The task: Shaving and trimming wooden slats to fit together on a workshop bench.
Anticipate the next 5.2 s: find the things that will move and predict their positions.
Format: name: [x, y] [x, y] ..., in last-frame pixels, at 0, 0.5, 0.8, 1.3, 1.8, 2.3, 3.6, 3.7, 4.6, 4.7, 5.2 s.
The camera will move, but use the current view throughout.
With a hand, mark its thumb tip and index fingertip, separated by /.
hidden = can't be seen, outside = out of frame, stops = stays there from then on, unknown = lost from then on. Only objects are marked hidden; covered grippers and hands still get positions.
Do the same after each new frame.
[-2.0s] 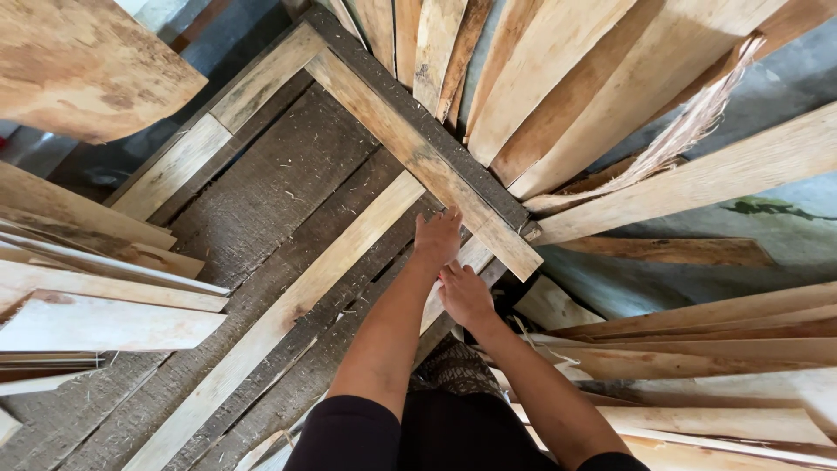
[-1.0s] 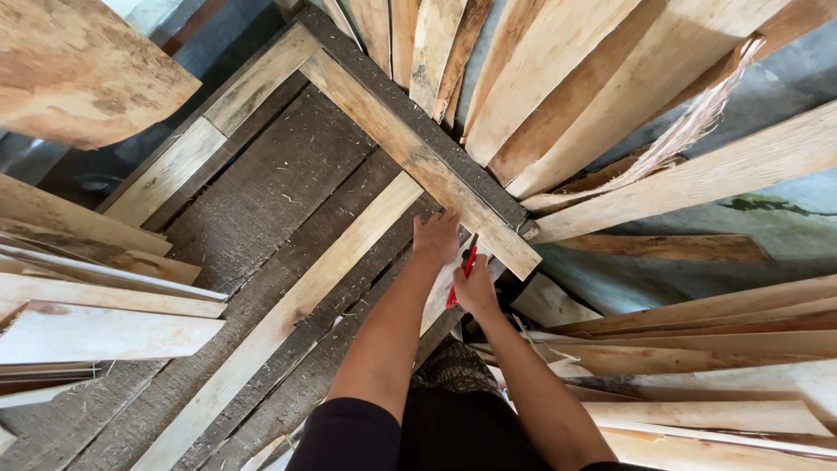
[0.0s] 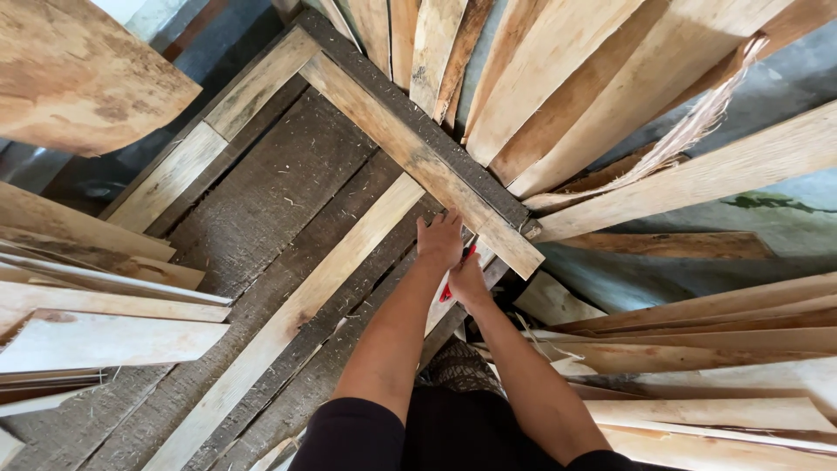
brown-stained thin wooden slat: [421, 164] [418, 164] [422, 164] [418, 171] [422, 164] [392, 183] [196, 420] [186, 428] [187, 426] [185, 427] [193, 452]
red utility knife: [462, 263] [483, 256] [496, 247] [493, 249] [500, 251] [501, 261] [245, 371] [240, 376] [270, 359] [254, 366] [280, 364]
left hand: [454, 246]/[458, 214] [450, 241]/[457, 214] [451, 231]/[444, 207] [446, 214]/[438, 208] [448, 210]/[444, 208] [445, 230]/[451, 231] [248, 400]/[252, 400] [236, 408]/[236, 406] [250, 390]/[234, 371] [252, 389]/[235, 371] [239, 399]/[212, 378]
right hand: [454, 257]/[463, 262] [477, 261]/[485, 254] [482, 251]/[501, 241] [482, 255]/[497, 243] [486, 257]/[504, 244] [487, 266]/[518, 235] [250, 380]/[245, 362] [246, 391]/[237, 366] [269, 370]/[265, 348] [259, 377]/[243, 352] [258, 380]/[273, 359]

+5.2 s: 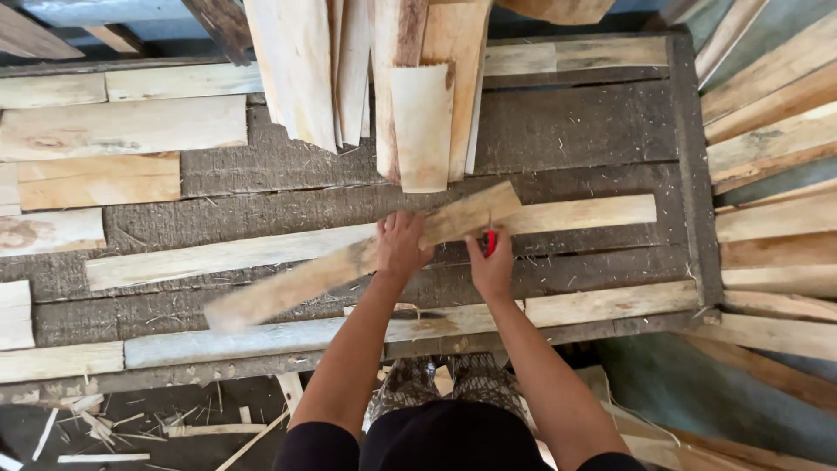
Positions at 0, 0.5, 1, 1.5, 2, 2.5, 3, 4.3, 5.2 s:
brown-stained thin wooden slat: [365, 256] [431, 263] [416, 250] [460, 263] [476, 250] [475, 241] [461, 233] [449, 237] [450, 232]
red utility knife: [490, 242] [486, 273] [455, 272] [459, 264] [469, 249] [462, 242] [454, 235] [376, 250] [374, 254]
left hand: [430, 244]/[423, 213] [461, 236]/[429, 212] [392, 220]/[400, 219] [412, 269]/[410, 271] [416, 308]/[416, 304] [486, 354]/[475, 339] [395, 288]/[393, 279] [353, 269]/[362, 243] [355, 258]/[364, 243]
right hand: [465, 240]/[482, 235] [470, 263]/[465, 265] [434, 278]/[441, 267] [457, 285]/[461, 249] [469, 270]/[472, 234] [466, 262]/[464, 226] [457, 255]/[455, 217] [378, 270]/[386, 237] [377, 270]/[385, 235]

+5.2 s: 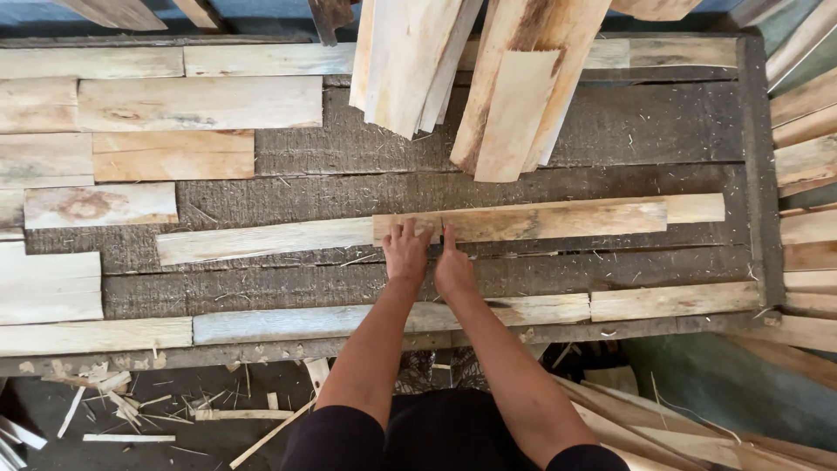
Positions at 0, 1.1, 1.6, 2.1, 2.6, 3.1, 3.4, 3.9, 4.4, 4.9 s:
red utility knife: [442, 239] [445, 271] [446, 235] [444, 236] [443, 235] [444, 235] [444, 234] [445, 248] [451, 248] [445, 234]
right hand: [445, 256]/[454, 222] [444, 291]/[456, 253] [448, 257]/[453, 223] [445, 257]/[452, 222] [444, 257]/[453, 222] [444, 258]/[452, 222] [445, 253]/[452, 220] [446, 271]/[454, 234] [451, 272]/[460, 236] [446, 253]/[453, 220]

